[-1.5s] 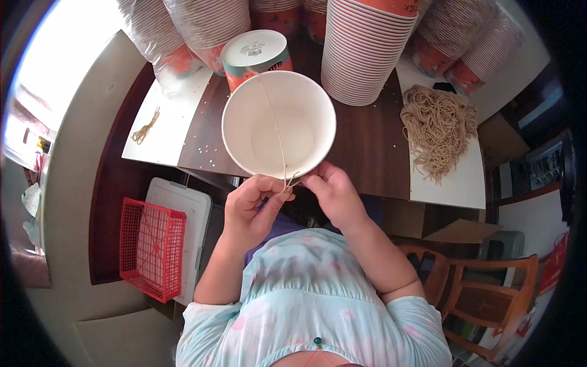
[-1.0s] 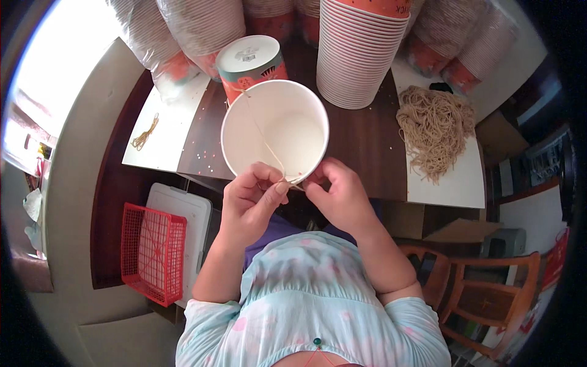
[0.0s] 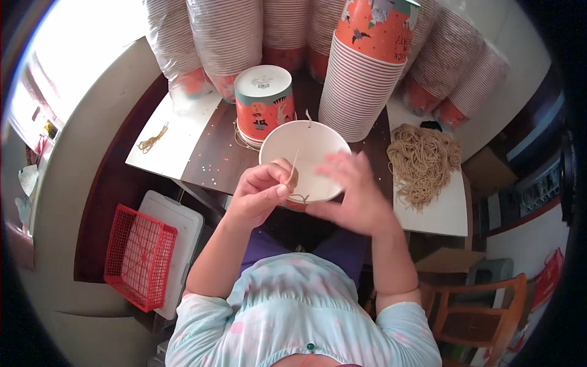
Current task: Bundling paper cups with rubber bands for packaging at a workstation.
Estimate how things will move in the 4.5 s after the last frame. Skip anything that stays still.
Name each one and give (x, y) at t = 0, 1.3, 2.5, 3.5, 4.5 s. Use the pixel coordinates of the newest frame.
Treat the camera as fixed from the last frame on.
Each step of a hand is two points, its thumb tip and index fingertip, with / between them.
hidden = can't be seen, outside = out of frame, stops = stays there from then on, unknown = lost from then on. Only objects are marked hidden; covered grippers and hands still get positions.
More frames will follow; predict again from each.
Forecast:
orange Halloween paper bucket: (304, 162) (269, 97) stops
orange Halloween paper bucket: (376, 28) (399, 39) (396, 104) (337, 150) (335, 161)
piece of tan twine: hidden hidden hidden (401, 156) (353, 150)
left hand: (287, 191)/(289, 188) (257, 130)/(230, 100) (365, 156)/(355, 103) (347, 176)/(349, 166) (338, 154)/(340, 150)
right hand: (318, 194)/(326, 164) (338, 80)/(348, 64) (452, 142)/(445, 128) (406, 144)/(401, 148) (349, 158)/(348, 140)

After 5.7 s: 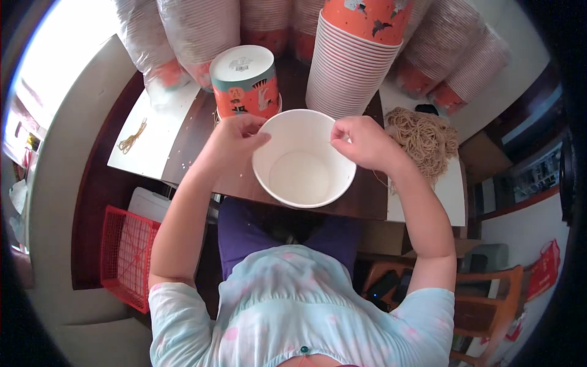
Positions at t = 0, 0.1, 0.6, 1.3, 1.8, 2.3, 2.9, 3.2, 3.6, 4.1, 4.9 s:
orange Halloween paper bucket: (304, 159) (300, 163) (300, 172) (315, 166) (314, 180) (321, 191) (322, 186) (327, 188) (325, 186) (331, 151) (285, 121)
piece of tan twine: (349, 140) (349, 148) (354, 165) (365, 153) (355, 147) (345, 150) (333, 155) (369, 161) (368, 160) (300, 165) (297, 169)
left hand: (264, 142)/(269, 131) (256, 141)/(266, 131) (263, 138)/(267, 135) (283, 143)/(273, 134) (282, 144)/(275, 145) (288, 151)/(277, 155) (284, 142)/(275, 156) (281, 143)/(283, 154) (281, 150)/(286, 155) (291, 162)/(287, 162) (276, 167)/(281, 163)
right hand: (339, 142)/(341, 138) (342, 149)/(344, 148) (344, 162)/(347, 163) (355, 151)/(357, 150) (343, 147)/(347, 144) (339, 148)/(342, 145) (321, 157)/(324, 154) (301, 157)/(304, 159) (298, 155)/(298, 159) (307, 170)/(310, 156) (291, 189)/(291, 180)

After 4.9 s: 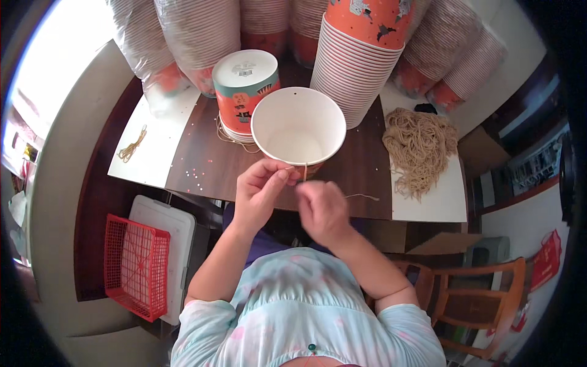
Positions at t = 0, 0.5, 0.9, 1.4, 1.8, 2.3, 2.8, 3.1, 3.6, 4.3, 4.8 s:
orange Halloween paper bucket: (299, 130) (291, 138) (291, 138) (291, 138) (291, 138) (291, 138) (291, 138) (288, 137) (276, 141) stops
piece of tan twine: (305, 175) (300, 194) (298, 186) (280, 181) (287, 181) (286, 183) (281, 189) (289, 187) (296, 186) (299, 179) (297, 177)
left hand: (285, 173)/(290, 170) (295, 194)/(294, 182) (292, 192)/(291, 181) (278, 187)/(270, 177) (276, 187)/(266, 178) (284, 198)/(284, 186) (273, 191)/(275, 187) (279, 188)/(281, 185) (284, 190)/(286, 185) (281, 192)/(283, 189) (295, 195)/(292, 180)
right hand: (299, 195)/(300, 186) (316, 221)/(319, 206) (308, 189)/(309, 186) (287, 183)/(285, 178) (296, 178)/(283, 179) (294, 183)/(288, 184) (289, 175)/(280, 178) (299, 180)/(300, 180) (310, 182)/(317, 174) (315, 175)/(324, 177) (311, 180)/(315, 182)

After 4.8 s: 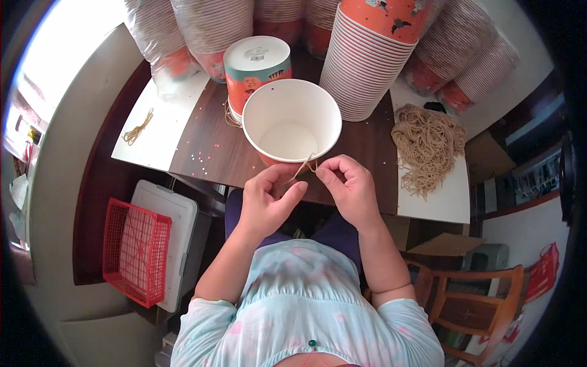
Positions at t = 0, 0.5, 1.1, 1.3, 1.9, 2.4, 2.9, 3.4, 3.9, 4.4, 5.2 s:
orange Halloween paper bucket: (292, 124) (296, 123) (296, 125) (299, 124) (298, 122) (297, 123) (293, 131) (296, 139) (331, 130) stops
piece of tan twine: (306, 165) (301, 163) (293, 170) (289, 174) (296, 169) (298, 175) (297, 188) (303, 200) (325, 202) (331, 220) (313, 194)
left hand: (303, 184)/(301, 168) (290, 172)/(296, 170) (284, 182)/(287, 181) (285, 181)/(282, 164) (286, 178)/(288, 173) (284, 183)/(286, 177) (290, 211)/(286, 183) (280, 245)/(294, 215) (282, 252)/(293, 251) (274, 233)/(274, 239) (303, 194)/(307, 210)
right hand: (320, 169)/(325, 172) (308, 174)/(313, 163) (301, 176)/(305, 169) (303, 178)/(306, 171) (307, 176)/(307, 169) (308, 179)/(311, 172) (297, 199)/(298, 196) (319, 170)/(319, 171) (360, 192)/(365, 156) (359, 220)/(364, 212) (326, 194)/(325, 185)

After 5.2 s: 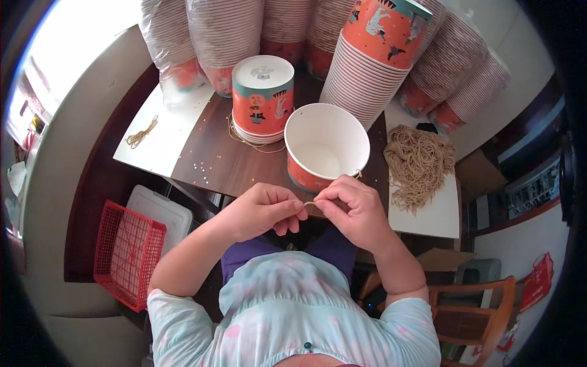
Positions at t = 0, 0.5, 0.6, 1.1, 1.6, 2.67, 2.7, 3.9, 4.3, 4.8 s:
orange Halloween paper bucket: (326, 147) (326, 147) (326, 147) (326, 147) (336, 167) (342, 170) (342, 170) (318, 165) (329, 164) (314, 171)
piece of tan twine: (310, 204) (355, 192) (355, 193) (342, 211) hidden (378, 169) (378, 169) (292, 173) (300, 190) (296, 213)
left hand: (300, 203)/(303, 219) (300, 223)/(297, 227) (301, 226)/(298, 231) (302, 177)/(295, 165) (300, 164)/(295, 141) (293, 164)/(295, 157) (293, 165)/(295, 158) (302, 203)/(305, 197) (295, 204)/(296, 199) (282, 217)/(282, 213)
right hand: (322, 204)/(321, 196) (307, 227)/(305, 214) (309, 231)/(310, 221) (335, 182)/(339, 180) (318, 144)/(320, 147) (304, 160)/(303, 161) (303, 161)/(302, 162) (318, 170)/(325, 155) (309, 206)/(311, 202) (307, 227)/(309, 219)

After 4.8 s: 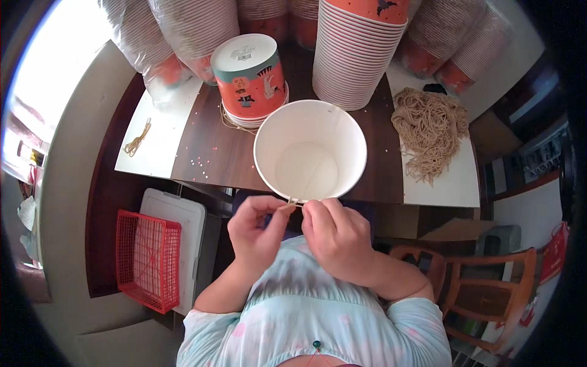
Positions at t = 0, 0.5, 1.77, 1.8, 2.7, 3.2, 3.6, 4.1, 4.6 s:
orange Halloween paper bucket: (310, 152) (276, 147) (308, 140) (306, 139) (286, 142) (280, 147) (320, 166) (221, 72) (246, 74)
piece of tan twine: (297, 200) (279, 198) (294, 193) (294, 192) (283, 173) (279, 167) (284, 165) hidden hidden
left hand: (282, 206)/(282, 203) (274, 202)/(271, 201) (286, 202)/(287, 195) (287, 202)/(288, 196) (289, 207)/(282, 203) (292, 228)/(281, 223) (235, 196)/(240, 185) (206, 120)/(184, 62) (246, 102)/(226, 76)
right hand: (311, 214)/(311, 206) (296, 203)/(282, 202) (302, 189)/(293, 188) (302, 189)/(291, 188) (291, 209)/(297, 197) (294, 203)/(297, 196) (333, 129)/(338, 111) (280, 126)/(291, 39) (273, 99)/(279, 70)

